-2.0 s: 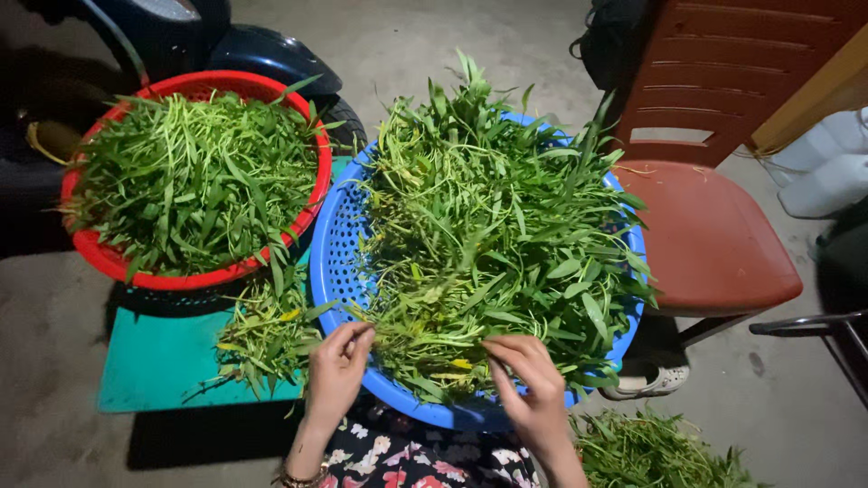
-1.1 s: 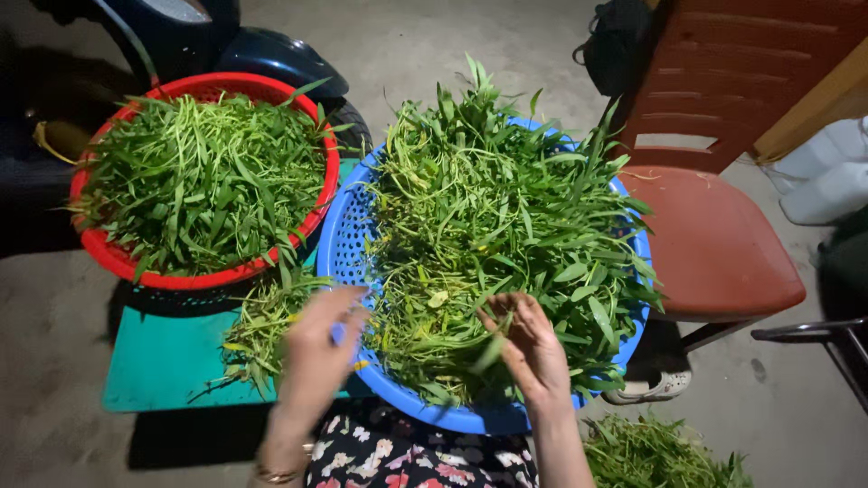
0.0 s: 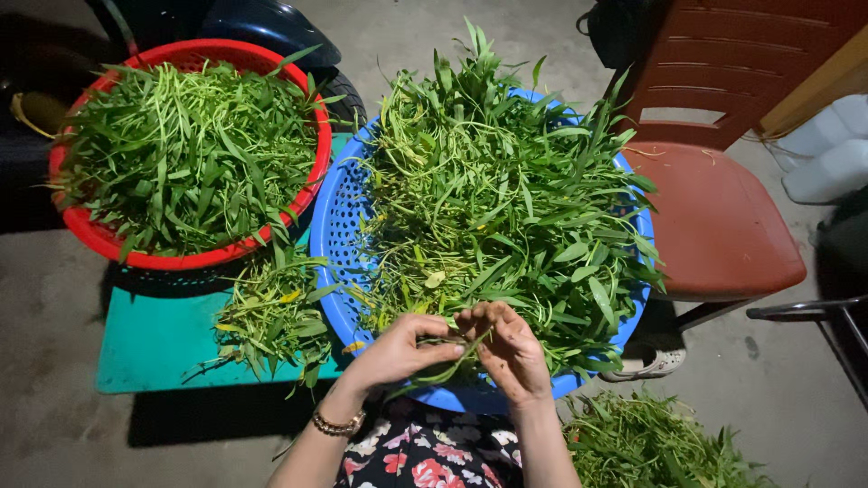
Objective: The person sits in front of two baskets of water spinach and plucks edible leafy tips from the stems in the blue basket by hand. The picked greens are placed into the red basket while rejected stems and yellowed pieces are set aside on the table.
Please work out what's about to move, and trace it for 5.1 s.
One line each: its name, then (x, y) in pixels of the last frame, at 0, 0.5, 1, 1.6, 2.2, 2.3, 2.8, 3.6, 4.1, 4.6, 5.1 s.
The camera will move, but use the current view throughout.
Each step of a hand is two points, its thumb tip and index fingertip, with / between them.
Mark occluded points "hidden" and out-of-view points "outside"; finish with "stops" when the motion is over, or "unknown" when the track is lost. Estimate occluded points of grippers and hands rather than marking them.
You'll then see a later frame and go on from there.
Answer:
bunch of water spinach tips: (454, 359) (451, 363) (456, 368) (523, 366) (504, 426) (497, 414) (491, 399) hidden hidden hidden (468, 360)
water spinach stem with yellowed leaf: hidden hidden hidden hidden (440, 318) (444, 301) (434, 271) (445, 269) (429, 278) (430, 275) (417, 299)
left hand: (460, 353)/(458, 345) (441, 332)/(441, 333) (456, 356)/(454, 345) (295, 292)/(278, 266) (392, 326)/(389, 318) (371, 312)/(367, 304) (337, 298)/(335, 287) (384, 321)/(382, 313) (382, 321)/(381, 315) (379, 324)/(380, 318) (378, 323)/(372, 308)
right hand: (503, 322)/(491, 316) (513, 310)/(500, 303) (502, 307)/(492, 301) (568, 322)/(556, 316) (485, 354)/(478, 341) (480, 339)/(478, 330) (479, 336)/(478, 325) (409, 345)/(393, 323) (406, 359)/(390, 334) (392, 351)/(390, 338) (476, 304)/(477, 299)

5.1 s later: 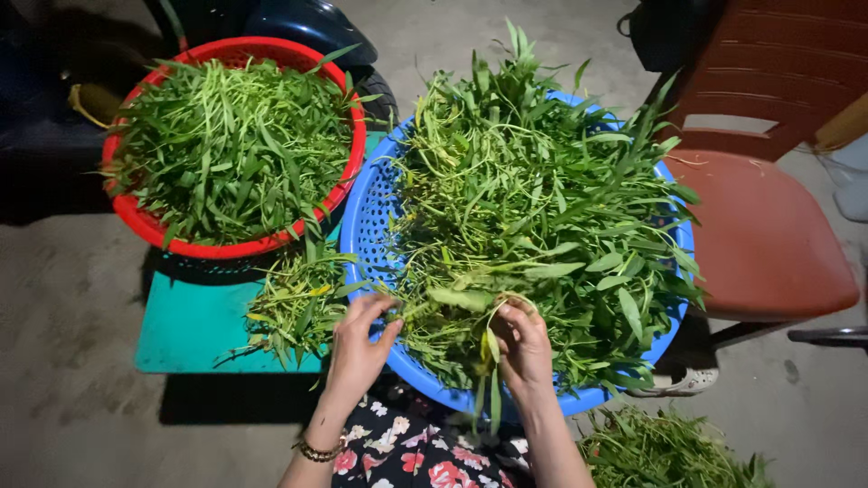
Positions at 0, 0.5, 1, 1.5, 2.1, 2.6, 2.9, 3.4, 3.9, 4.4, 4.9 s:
bunch of water spinach tips: (490, 366) (484, 389) (491, 393) (475, 388) (488, 400) (489, 410) (519, 415) (543, 437) (542, 414) (525, 392) (564, 376)
leafy water spinach stem: hidden hidden hidden hidden hidden hidden hidden (484, 286) (497, 291) (494, 333) (361, 290)
left hand: (401, 322)/(396, 307) (447, 315)/(445, 308) (408, 308)/(399, 292) (466, 332)/(455, 323) (445, 328)/(446, 323) (452, 340)/(452, 333) (339, 302)/(338, 284) (426, 316)/(424, 305) (434, 312)/(430, 299) (433, 329)/(430, 319) (325, 310)/(322, 297)
right hand: (500, 310)/(501, 305) (490, 320)/(488, 313) (499, 310)/(497, 306) (485, 322)/(488, 320) (503, 320)/(498, 323) (498, 325)/(491, 328) (528, 330)/(521, 324) (554, 345)/(541, 341) (553, 350)/(539, 348) (503, 355)/(503, 328) (622, 319)/(612, 311)

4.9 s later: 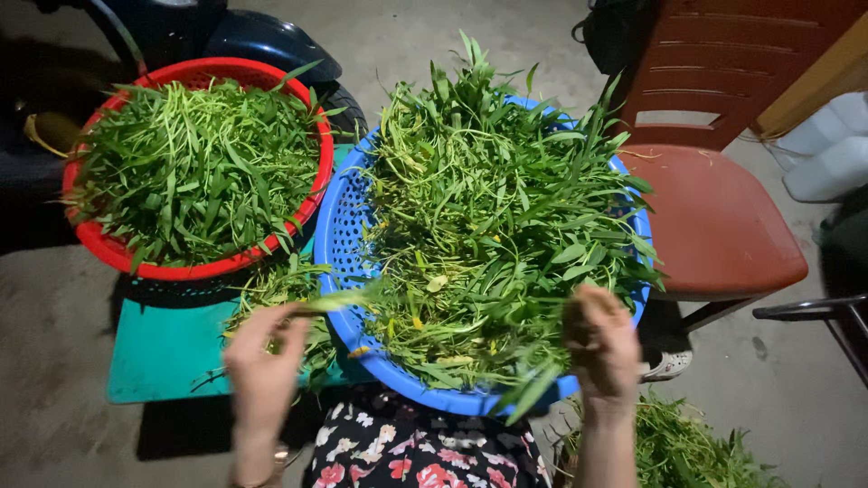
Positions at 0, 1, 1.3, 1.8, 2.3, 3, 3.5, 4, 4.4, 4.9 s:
bunch of water spinach tips: (542, 366) (479, 395) (469, 393) (468, 386) (466, 386) (561, 413) (549, 434) (509, 417) (520, 423) (492, 406)
leafy water spinach stem: (339, 300) (281, 277) hidden hidden hidden hidden hidden hidden hidden hidden
left hand: (304, 322)/(300, 309) (458, 347)/(457, 334) (439, 323)/(434, 321) (441, 344)/(437, 332) (435, 335)/(432, 326) (316, 311)/(306, 293) (420, 330)/(418, 318) (417, 328)/(411, 312) (450, 280)/(452, 266) (451, 337)/(446, 322)
right hand: (591, 305)/(583, 299) (487, 315)/(478, 317) (486, 312)/(476, 311) (488, 302)/(478, 301) (489, 302)/(479, 303) (610, 339)/(601, 344) (592, 358)/(575, 364) (490, 354)/(488, 347) (506, 360)/(502, 355) (473, 361)/(471, 328)

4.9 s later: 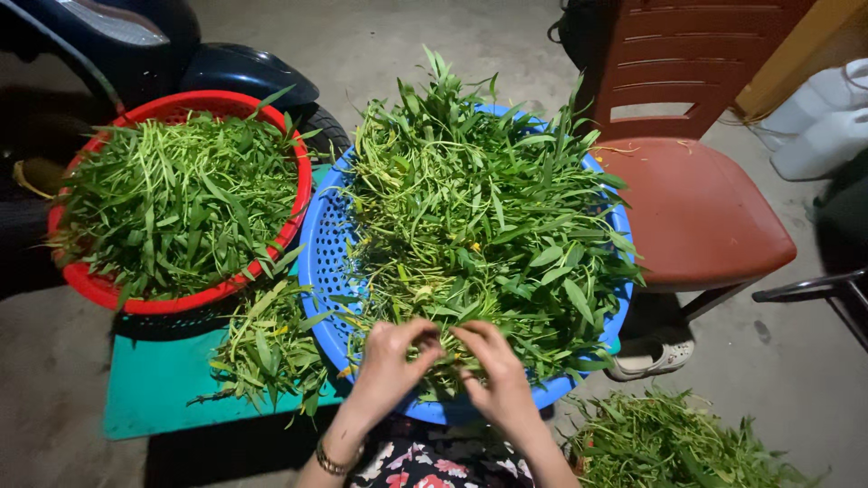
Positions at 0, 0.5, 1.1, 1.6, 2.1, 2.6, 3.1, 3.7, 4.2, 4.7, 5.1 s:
bunch of water spinach tips: (488, 413) (509, 402) (525, 356) (463, 403) (521, 421) (509, 425) (474, 398) (458, 406) (461, 401) (459, 407) (472, 430)
leafy water spinach sprig: (454, 325) (468, 311) (470, 295) (462, 336) hidden hidden hidden hidden hidden hidden hidden
leafy water spinach sprig: hidden hidden hidden hidden hidden (448, 284) (465, 299) hidden hidden hidden hidden
left hand: (442, 348)/(437, 333) (435, 319)/(426, 315) (397, 296)/(395, 296) (430, 369)/(425, 364) (489, 300)/(485, 281) (395, 266)/(399, 258) (437, 322)/(440, 314) (422, 327)/(427, 320) (446, 362)/(440, 350) (430, 342)/(429, 339) (315, 312)/(306, 291)
right hand: (467, 370)/(462, 337) (500, 310)/(500, 297) (512, 290)/(515, 283) (455, 390)/(441, 363) (557, 367)/(542, 378) (532, 358)/(513, 359) (458, 330)/(456, 327) (459, 334)/(454, 335) (455, 328)/(453, 332) (457, 351)/(458, 351) (467, 349)/(464, 349)

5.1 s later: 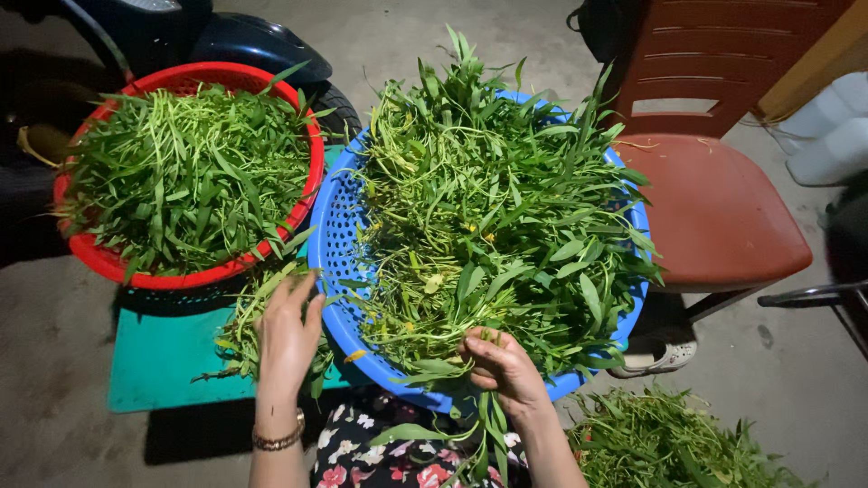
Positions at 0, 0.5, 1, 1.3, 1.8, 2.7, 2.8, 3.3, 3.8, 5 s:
bunch of water spinach tips: (475, 420) (469, 417) (479, 425) (522, 438) (497, 442) (513, 419) (518, 420) (517, 419) (492, 412) (478, 401)
left hand: (322, 295)/(314, 273) (441, 342)/(439, 328) (378, 343)/(375, 330) (350, 328)/(343, 305) (412, 346)/(408, 324) (431, 345)/(432, 319) (439, 347)/(438, 328) (428, 345)/(422, 340) (439, 359)/(434, 356) (334, 321)/(336, 315)
right hand: (473, 340)/(470, 339) (464, 347)/(456, 349) (506, 373)/(501, 375) (545, 384)/(537, 393) (481, 386)/(482, 372) (498, 352)/(494, 342) (510, 349)/(506, 339) (505, 381)/(531, 320) (477, 369)/(466, 343) (508, 328)/(501, 325)

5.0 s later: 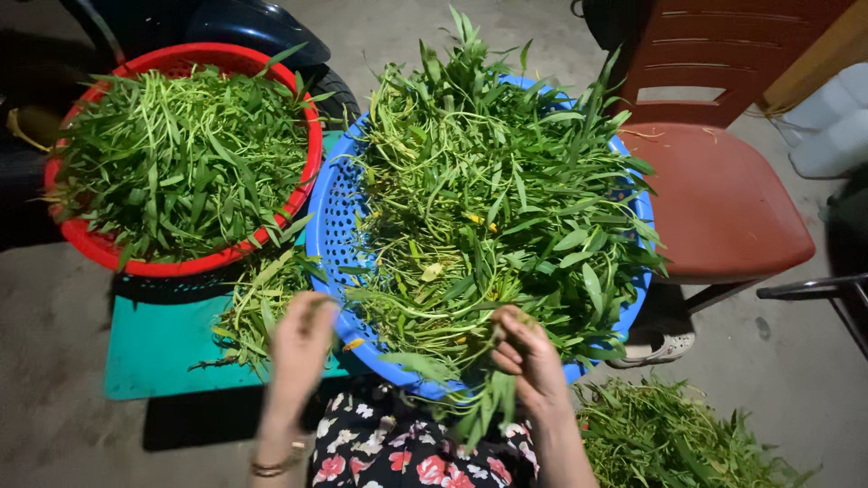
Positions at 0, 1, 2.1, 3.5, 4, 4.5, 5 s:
bunch of water spinach tips: (477, 390) (503, 394) (530, 358) (444, 378) (439, 379) (419, 384) (417, 362)
long water spinach stem: hidden (425, 230) (296, 258) hidden hidden hidden hidden
left hand: (333, 310)/(335, 304) (362, 273)/(362, 262) (284, 280)/(268, 248) (354, 306)/(354, 289) (437, 334)/(431, 326) (408, 343)/(403, 339) (306, 293)/(289, 268)
right hand: (508, 318)/(501, 316) (504, 341)/(505, 327) (603, 274)/(591, 269) (486, 289)/(479, 289) (468, 303)/(459, 305) (444, 311)/(435, 313) (445, 293)/(434, 290)

